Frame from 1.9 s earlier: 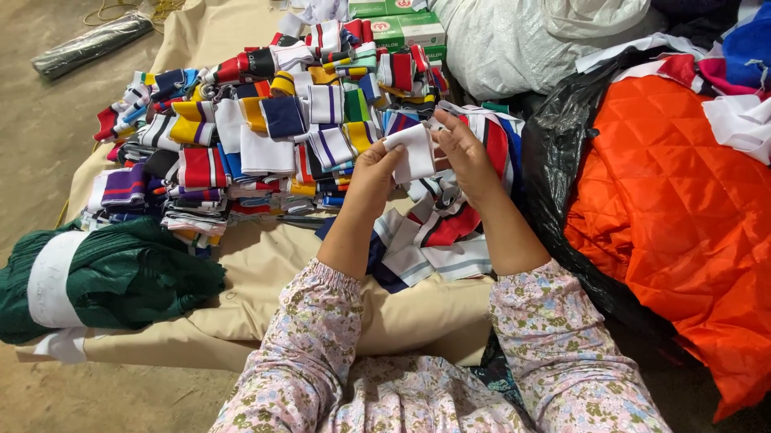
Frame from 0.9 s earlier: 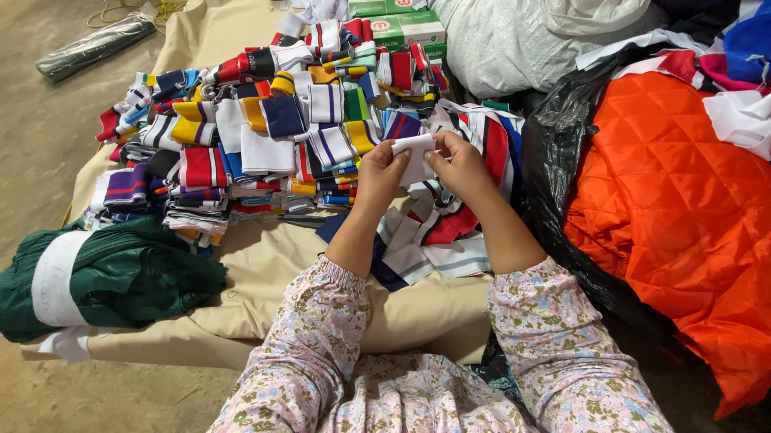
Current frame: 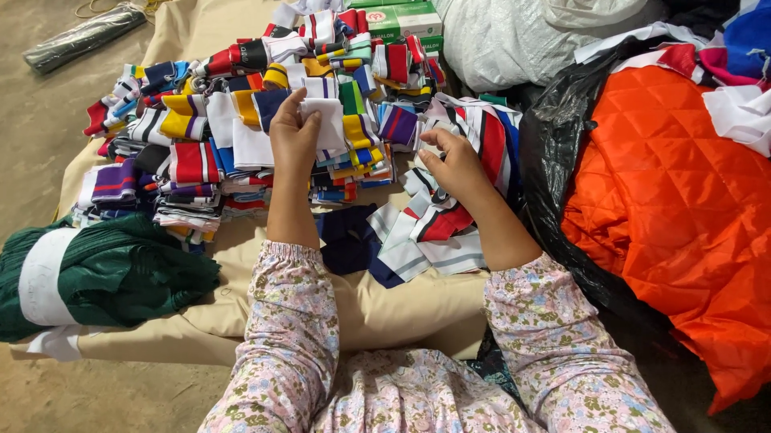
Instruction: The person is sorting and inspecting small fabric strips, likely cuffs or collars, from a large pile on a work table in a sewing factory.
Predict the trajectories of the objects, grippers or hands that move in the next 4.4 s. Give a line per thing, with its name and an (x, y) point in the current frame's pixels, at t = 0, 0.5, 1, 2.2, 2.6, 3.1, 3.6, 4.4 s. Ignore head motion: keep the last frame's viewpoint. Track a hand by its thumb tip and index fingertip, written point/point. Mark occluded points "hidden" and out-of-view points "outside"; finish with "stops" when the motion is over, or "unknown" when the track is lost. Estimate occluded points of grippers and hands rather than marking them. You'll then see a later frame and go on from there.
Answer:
folded white fabric strip: (324, 124) (303, 121) (312, 125) (304, 129) stops
black fabric strip with white stripes: hidden hidden hidden (417, 154) (400, 141) (399, 125) (437, 169) (414, 174)
left hand: (321, 117)/(306, 89) (296, 120)/(267, 82) (306, 123)/(303, 102) (417, 151)/(424, 156) (367, 120)/(374, 122) (340, 114)/(358, 123) (427, 173)/(431, 156) (392, 134)/(396, 134)
right hand: (421, 151)/(419, 139) (425, 147)/(423, 132) (444, 138)/(437, 133) (411, 143)/(417, 137) (417, 140)/(418, 128) (459, 130)/(447, 124) (473, 117)/(453, 114) (455, 131)/(450, 106)

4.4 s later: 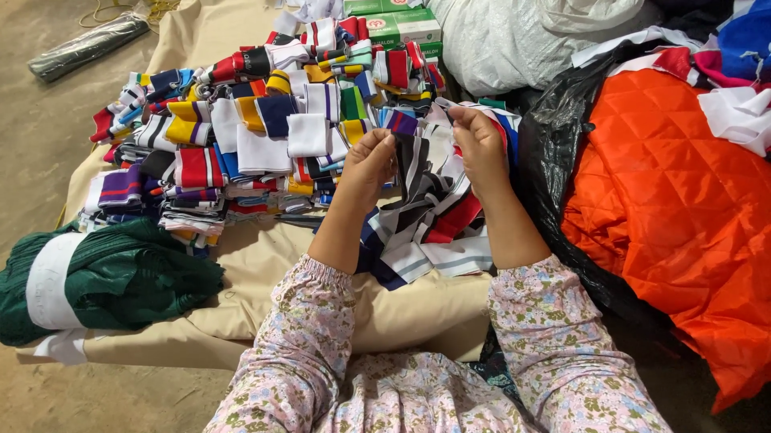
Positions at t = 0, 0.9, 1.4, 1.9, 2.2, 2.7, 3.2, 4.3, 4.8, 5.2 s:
black fabric strip with white stripes: (416, 178) (423, 181) (423, 155) (421, 162) (442, 200) (437, 203) (436, 199) (439, 199) stops
left hand: (394, 138)/(397, 138) (427, 168)/(423, 161) (393, 169)/(395, 176) (351, 152)/(369, 144) (413, 161)/(409, 140) (435, 173)/(434, 165) (432, 167)/(432, 170) (421, 163)/(423, 157) (433, 166)/(440, 167) (445, 181)/(445, 170)
right hand: (456, 135)/(450, 110) (428, 141)/(429, 148) (488, 111)/(479, 121) (535, 98)/(524, 107) (454, 118)/(452, 132) (432, 139)/(432, 147) (431, 136)/(438, 148) (447, 133)/(447, 146) (451, 122)/(448, 138) (468, 121)/(467, 136)

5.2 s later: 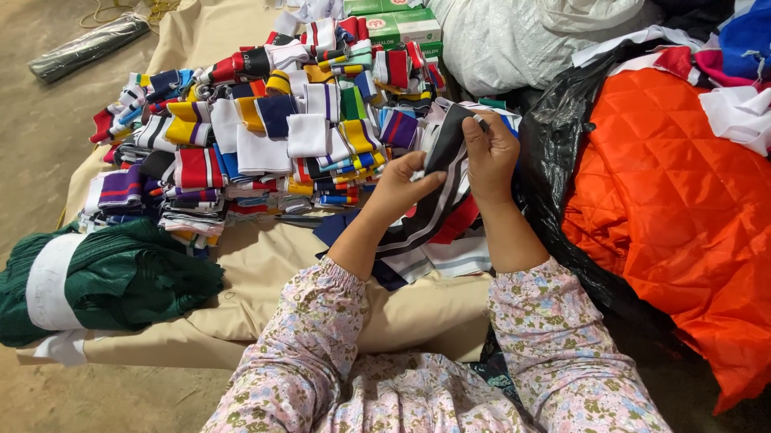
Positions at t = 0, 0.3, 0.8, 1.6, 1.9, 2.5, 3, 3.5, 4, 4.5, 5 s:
black fabric strip with white stripes: (441, 192) (437, 188) (445, 192) (407, 169) (424, 171) (441, 167) (442, 143) (403, 146) (401, 150) (406, 155) (410, 160)
left hand: (446, 179)/(445, 168) (433, 158)/(431, 139) (438, 180)/(437, 178) (395, 146)/(407, 137) (417, 150)/(420, 127) (436, 198)/(435, 192) (412, 171)/(422, 161) (399, 150)/(395, 126) (402, 157)/(398, 137) (409, 164)/(402, 140) (416, 167)/(411, 144)
right hand: (469, 119)/(468, 134) (469, 117)/(467, 133) (448, 125)/(448, 135) (425, 143)/(418, 155) (423, 143)/(421, 143) (489, 107)/(484, 105) (514, 99)/(505, 101) (428, 131)/(423, 130) (420, 160)/(407, 150) (424, 154)/(412, 149) (418, 155)/(415, 151)

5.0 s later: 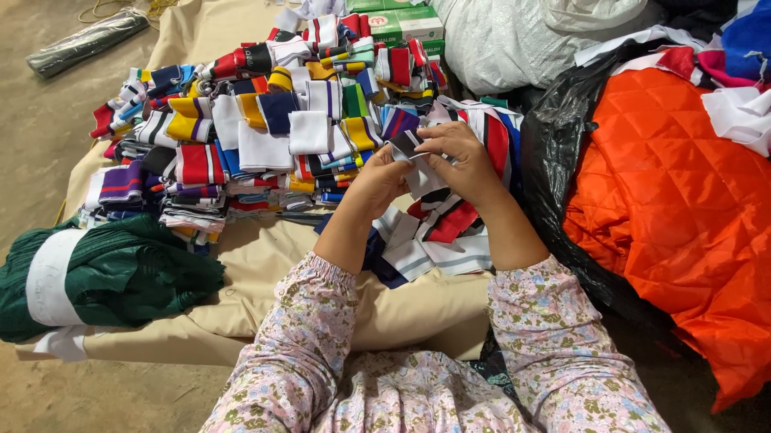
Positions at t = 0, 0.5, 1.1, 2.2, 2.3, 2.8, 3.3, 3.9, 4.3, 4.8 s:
black fabric strip with white stripes: (413, 159) (400, 156) (410, 136) (435, 189) (435, 194) (422, 205) (419, 206) (422, 205) (431, 200) (425, 199)
left hand: (420, 166)/(414, 143) (393, 157)/(393, 136) (390, 138)/(382, 116) (415, 210)/(406, 220) (426, 187)/(433, 178) (413, 152)/(423, 152) (404, 148)/(416, 140) (421, 156)/(431, 152) (443, 184)/(441, 140) (423, 166)/(429, 177)
right hand: (422, 154)/(419, 150) (412, 185)/(406, 169) (439, 140)/(435, 136) (494, 110)/(499, 108) (471, 119)/(475, 121) (433, 144)/(437, 137) (430, 153)/(429, 155) (435, 139)/(437, 121) (445, 131)/(445, 126) (441, 133)/(444, 127)

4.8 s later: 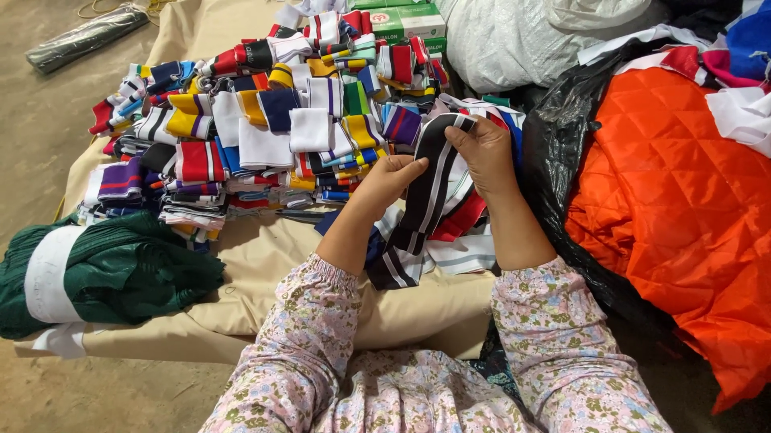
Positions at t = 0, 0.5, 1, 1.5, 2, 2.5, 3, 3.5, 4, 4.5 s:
black fabric strip with white stripes: (425, 196) (414, 200) (409, 194) (429, 188) (422, 193) (413, 205) (413, 206) (412, 204) (423, 192) (426, 191)
left hand: (423, 163)/(429, 174) (401, 142)/(410, 152) (404, 135)/(411, 133) (430, 159)/(441, 163) (430, 155)/(433, 164) (420, 153)/(424, 162) (425, 165)/(430, 169) (405, 148)/(416, 154) (428, 159)/(436, 169) (424, 175)/(426, 184)
right hand: (442, 130)/(444, 124) (417, 164)/(417, 152) (436, 138)/(431, 111) (458, 121)/(455, 118) (435, 131)/(435, 129) (420, 159)/(416, 148) (421, 155)/(418, 149) (451, 120)/(442, 151) (437, 143)/(437, 141) (447, 130)/(448, 124)

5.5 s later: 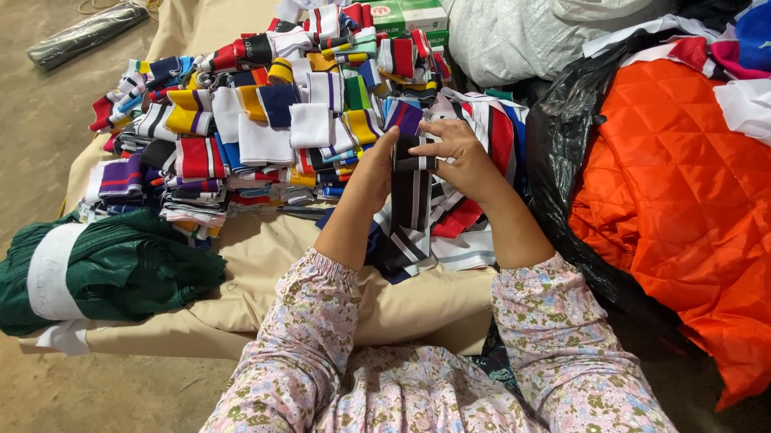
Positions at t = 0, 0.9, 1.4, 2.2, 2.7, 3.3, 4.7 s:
black fabric strip with white stripes: (411, 192) (446, 169) (439, 170) (419, 169) (418, 159) (439, 151) (409, 149)
left hand: (397, 132)/(415, 143) (445, 186)/(452, 178) (443, 164)/(446, 164) (404, 138)/(413, 140) (412, 137)/(422, 130) (427, 151)/(435, 162) (403, 142)/(395, 107)
right hand: (421, 164)/(412, 151) (461, 107)/(457, 122) (444, 118)/(442, 128) (427, 156)/(418, 146) (440, 131)/(433, 105) (439, 123)/(439, 111) (440, 161)/(412, 149)

